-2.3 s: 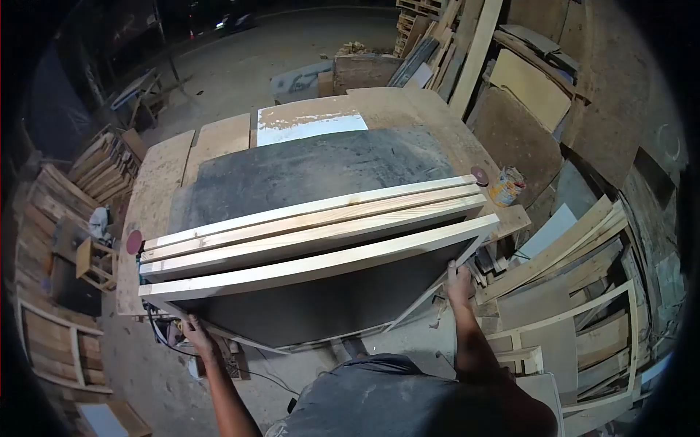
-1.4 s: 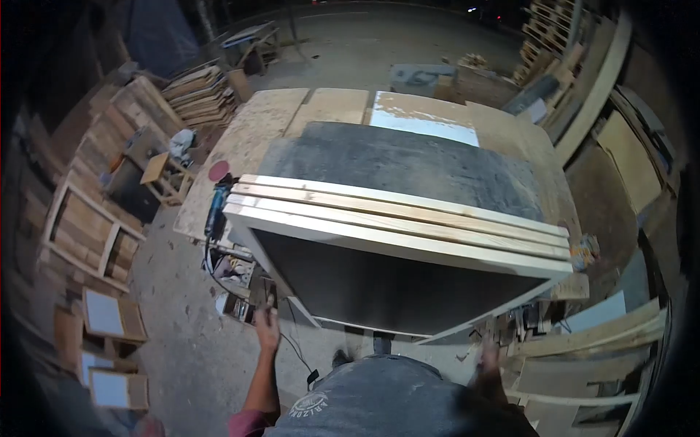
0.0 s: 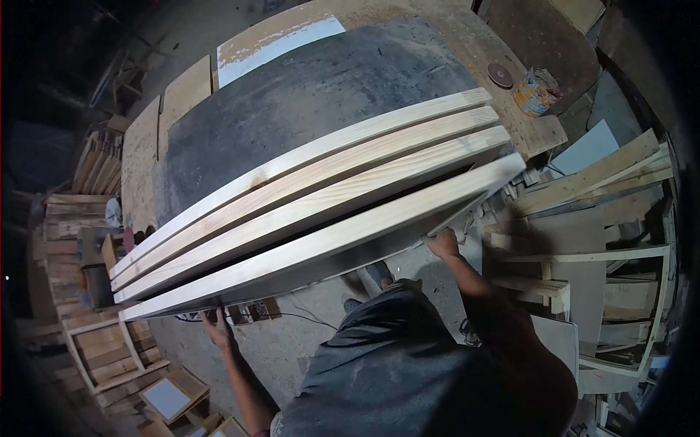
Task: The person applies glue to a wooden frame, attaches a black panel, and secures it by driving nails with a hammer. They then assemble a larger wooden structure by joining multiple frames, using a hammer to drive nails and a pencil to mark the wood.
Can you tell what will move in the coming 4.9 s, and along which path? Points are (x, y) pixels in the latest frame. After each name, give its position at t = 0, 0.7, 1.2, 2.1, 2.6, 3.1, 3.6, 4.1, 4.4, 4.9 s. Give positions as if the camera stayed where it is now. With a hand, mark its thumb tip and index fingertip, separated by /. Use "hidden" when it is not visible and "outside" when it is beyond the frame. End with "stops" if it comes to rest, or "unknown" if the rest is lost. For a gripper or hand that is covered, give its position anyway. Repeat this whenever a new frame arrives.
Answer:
wooden frame with black panel: (328, 258) (310, 250) (310, 250) hidden hidden hidden hidden hidden hidden hidden
left hand: (217, 308)/(207, 303) (242, 312)/(230, 309) (322, 389)/(322, 389) outside outside outside outside (169, 415)/(172, 416) (141, 389)/(142, 388) (79, 360)/(77, 361)
right hand: (422, 236)/(430, 229) (423, 250)/(431, 243) (383, 277)/(390, 274) (298, 395)/(299, 388) outside/(293, 434) outside (224, 416)/(230, 415) (148, 378)/(150, 376) (143, 361)/(145, 359) (142, 332)/(145, 332)

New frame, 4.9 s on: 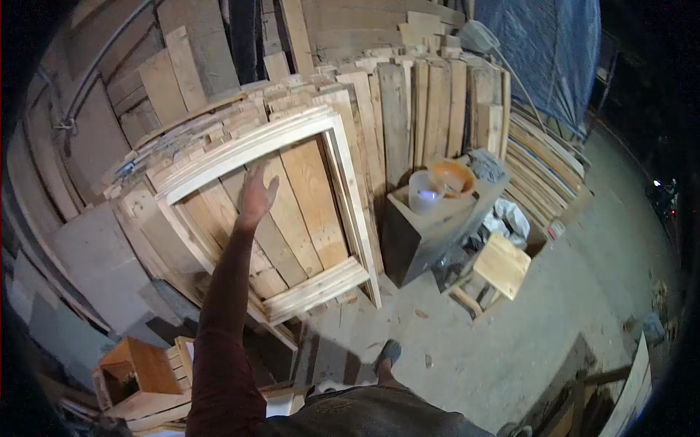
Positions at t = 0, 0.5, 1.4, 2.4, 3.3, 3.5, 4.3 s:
open pale wooden frame with crossbar: (273, 219) (275, 223) (292, 258) (302, 272) (278, 268) (277, 269) (294, 265)
left hand: (275, 183)/(266, 165) (265, 165)/(252, 142) (246, 204)/(237, 187) (149, 270)/(158, 266) (146, 257)/(153, 257) (144, 259)/(152, 259) (149, 266)/(156, 261)
right hand: (443, 412)/(442, 413) (470, 288)/(469, 292) (378, 148)/(373, 150) (397, 171)/(385, 178) (367, 176)/(368, 169) (369, 180)/(370, 174) (370, 178)/(374, 174)

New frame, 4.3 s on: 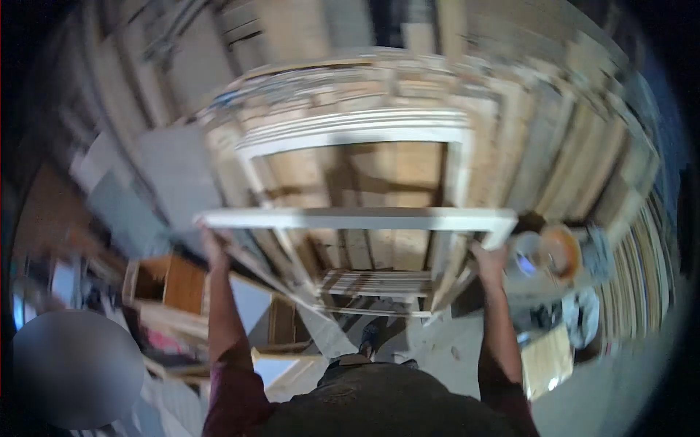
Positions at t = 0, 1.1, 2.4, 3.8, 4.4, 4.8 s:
open pale wooden frame with crossbar: (361, 262) (314, 243) (323, 256) hidden hidden hidden
left hand: (201, 224)/(213, 217) (235, 221)/(236, 212) (243, 241)/(242, 231) unknown
right hand: (473, 241)/(480, 236) (467, 226)/(481, 233) (484, 241)/(484, 243) outside outside unknown

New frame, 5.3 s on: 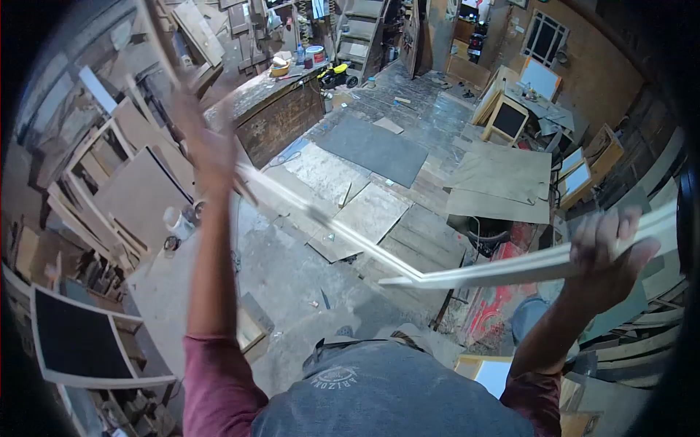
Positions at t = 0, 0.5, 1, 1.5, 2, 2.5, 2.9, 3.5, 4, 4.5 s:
open pale wooden frame with crossbar: (405, 142) (355, 88) (297, 63) (276, 64) (242, 62) (219, 68) (209, 64) (195, 52) (211, 48) (224, 65)
left hand: (233, 108)/(193, 90) (384, 118)/(379, 121) (300, 101)/(310, 106) (307, 83)/(308, 91) (280, 93)/(276, 101) (241, 106)/(241, 113) (210, 97)/(213, 103) (177, 71)/(173, 74) (201, 38)/(196, 36) (219, 47)/(218, 44)
right hand: (653, 248)/(623, 228) outside (424, 62)/(428, 63) (374, 97)/(375, 100) (310, 88)/(309, 91) (269, 66)/(266, 71) (255, 58)/(253, 61) (233, 54)/(232, 56) (238, 64)/(238, 67) (252, 78)/(252, 81)

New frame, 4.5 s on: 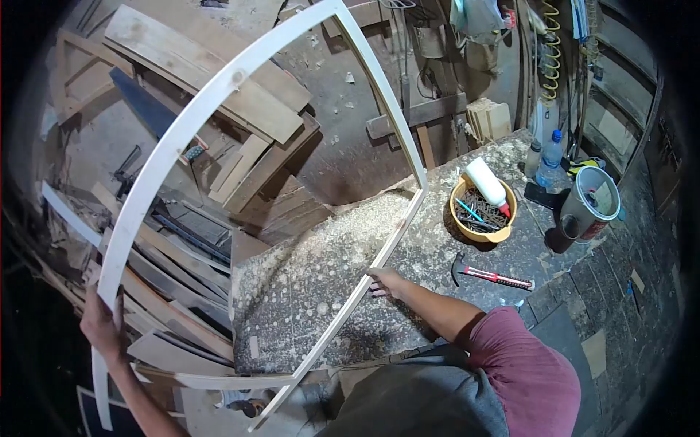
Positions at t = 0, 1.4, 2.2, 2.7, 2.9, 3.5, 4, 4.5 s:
open pale wooden frame with crossbar: (257, 213) (284, 228) (224, 284) (205, 298) (198, 311) (206, 303) (211, 295) (205, 294)
red-handled claw hammer: (491, 276) (491, 276) (491, 276) hidden hidden hidden (472, 266) (308, 339)
small wooden block: (426, 296) (426, 296) (392, 296) (301, 349) (292, 358) stops
left hand: (114, 295)/(100, 290) (124, 311)/(111, 302) (120, 335)/(111, 330) (132, 327)/(113, 321) (127, 346)/(112, 339) (152, 371)/(140, 370) (185, 365)/(206, 354) (196, 364)/(216, 359)
right hand: (367, 270)/(367, 275) (444, 269)/(448, 271) (394, 306)/(389, 287) (309, 352)/(300, 347) (299, 361)/(290, 355) (447, 280)/(442, 274) (472, 278)/(476, 270) (304, 348)/(310, 343)

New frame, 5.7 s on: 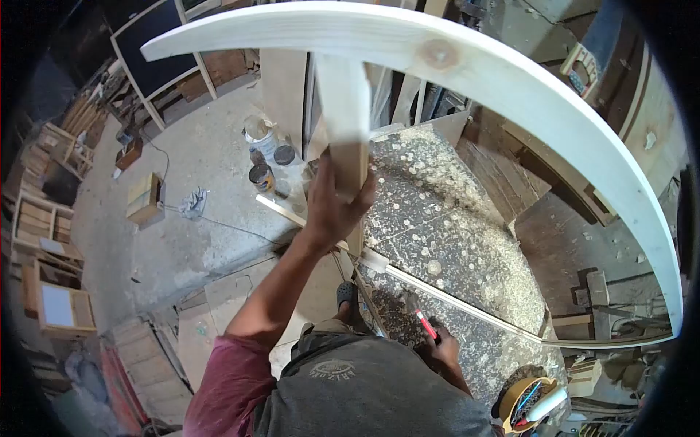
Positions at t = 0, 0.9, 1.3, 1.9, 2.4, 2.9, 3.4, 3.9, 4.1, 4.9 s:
open pale wooden frame with crossbar: (492, 197) (488, 208) (485, 197) (502, 189) (500, 184) (499, 183) (505, 184) (571, 243) (568, 240) (553, 248)
red-handled claw hammer: (424, 322) (404, 287) (387, 278) (444, 266) (395, 268) (394, 273) (385, 250) (496, 322) (513, 360) (512, 361)
small wooden block: (374, 261) (374, 261) (374, 261) (374, 261) (374, 261) (374, 261) (377, 260) (475, 304) (503, 339) (514, 345)
left hand: (371, 178)/(352, 154) (331, 184)/(376, 186) (342, 178)/(365, 207) (362, 158)/(378, 192) (361, 167)/(377, 201) (361, 164)/(379, 198) (364, 172)/(375, 186) (371, 153)/(368, 169) (340, 132)/(338, 152) (327, 135)/(324, 147)
right hand: (427, 334)/(434, 330) (409, 300)/(412, 302) (392, 286)/(400, 291) (425, 280)/(421, 267) (398, 279)/(406, 275) (397, 284)/(404, 280) (381, 265)/(390, 261) (478, 316)/(474, 319) (497, 347)/(495, 348) (511, 345)/(508, 345)

